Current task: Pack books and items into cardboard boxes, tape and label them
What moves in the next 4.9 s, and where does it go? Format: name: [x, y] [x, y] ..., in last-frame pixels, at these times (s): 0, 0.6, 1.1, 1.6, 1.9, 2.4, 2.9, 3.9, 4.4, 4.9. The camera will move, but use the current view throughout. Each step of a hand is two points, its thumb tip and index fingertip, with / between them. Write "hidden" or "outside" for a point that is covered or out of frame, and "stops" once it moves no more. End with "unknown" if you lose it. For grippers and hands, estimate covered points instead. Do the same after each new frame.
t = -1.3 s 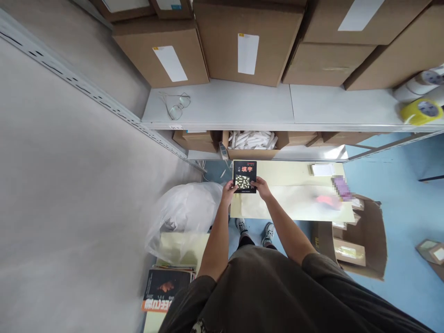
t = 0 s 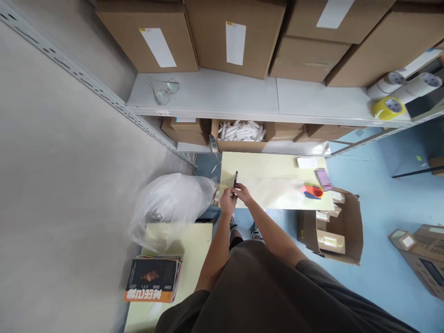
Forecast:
small black book: [235, 182] [242, 191] [245, 188] [240, 180] [247, 185] [246, 186] [252, 179] [247, 171] [230, 161] [230, 162]
translucent bubble wrap sheet: [267, 193] [262, 196] [260, 194] [255, 189] [257, 189] [255, 189] [256, 183] [247, 173] [230, 162] [230, 163]
left hand: [234, 195]/[233, 192] [235, 196]/[230, 190] [238, 194]/[235, 192] [241, 190]/[239, 185] [255, 193]/[249, 189] [239, 190]/[238, 188] [255, 188]/[252, 183] [243, 177]/[242, 176] [223, 167]/[224, 165] [221, 164]/[222, 159]
right hand: [231, 188]/[232, 185] [247, 192]/[250, 192] [249, 192]/[249, 191] [246, 184]/[245, 183] [257, 185]/[254, 187] [258, 185]/[254, 185] [259, 182]/[256, 182] [258, 172]/[256, 175] [240, 161]/[238, 162] [244, 159]/[241, 159]

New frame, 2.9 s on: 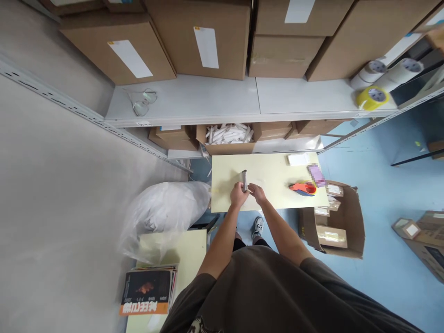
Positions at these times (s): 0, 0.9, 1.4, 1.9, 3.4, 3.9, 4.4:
small black book: [244, 181] [239, 174] [222, 165] [221, 166] [226, 167] stops
translucent bubble wrap sheet: [248, 186] [239, 176] [222, 167] [221, 168] [226, 170] stops
left hand: [247, 191]/[244, 185] [234, 180]/[234, 179] [215, 172]/[216, 169] [210, 169]/[212, 164] outside outside outside
right hand: [251, 184]/[248, 184] [250, 174]/[248, 177] [230, 165]/[229, 165] [232, 162]/[230, 162] outside outside outside

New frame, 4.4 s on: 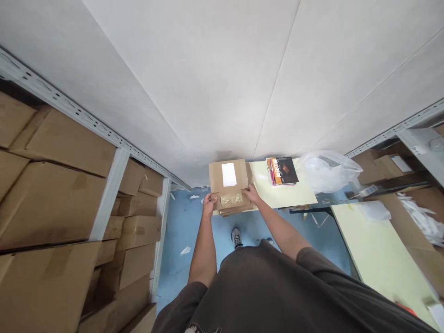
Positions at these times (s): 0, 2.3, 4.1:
small cardboard box with white label: [230, 184] [413, 250] [414, 252]
left hand: [217, 196]/[214, 194] [417, 244]/[408, 228] unknown
right hand: [243, 191]/[242, 184] [410, 270]/[408, 263] [423, 267]/[420, 268]

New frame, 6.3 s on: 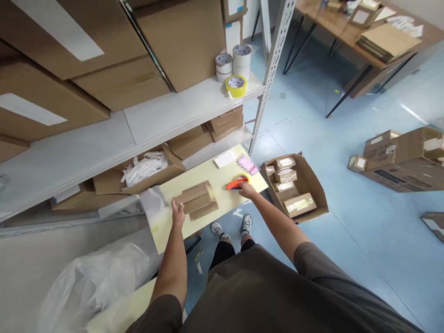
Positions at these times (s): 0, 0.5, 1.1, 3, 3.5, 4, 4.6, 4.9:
orange and blue tape dispenser: [237, 182] [222, 182] [193, 203] [190, 202] [192, 201] [220, 183] [212, 187] [204, 191]
right hand: [240, 191]/[236, 184] [226, 185]/[226, 179] [195, 206]/[203, 199] [191, 206]/[201, 199] [191, 206]/[201, 198] [216, 190]/[226, 182] [212, 188]/[223, 185] [207, 192]/[213, 189]

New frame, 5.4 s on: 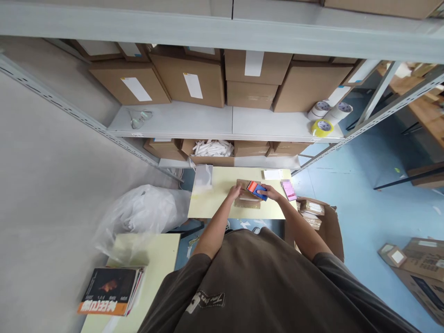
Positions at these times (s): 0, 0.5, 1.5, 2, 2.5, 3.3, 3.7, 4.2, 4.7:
orange and blue tape dispenser: [257, 191] [257, 192] [258, 190] [257, 189] [255, 189] [269, 190] [292, 193] [271, 195] [282, 199]
left hand: [242, 184]/[245, 190] [241, 183]/[240, 184] [234, 185]/[233, 187] [236, 186]/[233, 190] unknown
right hand: [257, 193]/[258, 192] [256, 194]/[259, 193] [256, 192]/[263, 191] [253, 193]/[260, 190] [251, 192]/[258, 190] [266, 193]/[273, 192] [289, 195]/[296, 194] [268, 196]/[272, 197] [269, 192]/[269, 195]

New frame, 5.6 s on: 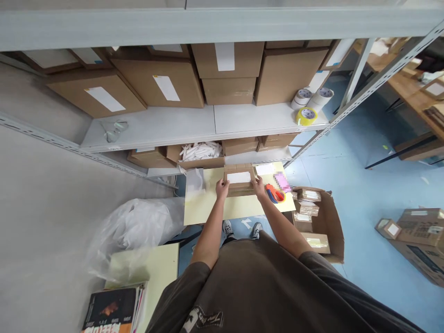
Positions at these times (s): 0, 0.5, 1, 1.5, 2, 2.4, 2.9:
left hand: [228, 181]/[227, 179] [228, 188]/[223, 180] [225, 196]/[221, 187] [235, 203]/[232, 180] [233, 203]/[235, 186] [232, 191]/[227, 189] [230, 195]/[226, 182]
right hand: [253, 180]/[255, 177] [248, 187]/[249, 184] [256, 192]/[254, 185] [244, 194]/[244, 179] [241, 192]/[235, 184] [244, 198]/[241, 178] [239, 198]/[236, 175]

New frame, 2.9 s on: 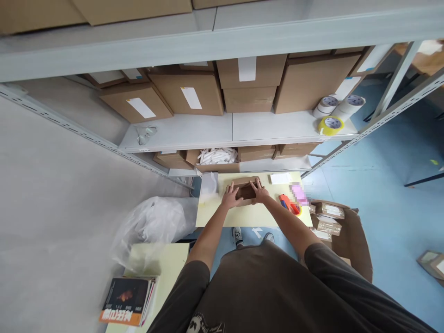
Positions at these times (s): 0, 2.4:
left hand: [243, 201]/[239, 188] [197, 187]/[196, 185]
right hand: [252, 205]/[250, 181] [207, 186]/[216, 175]

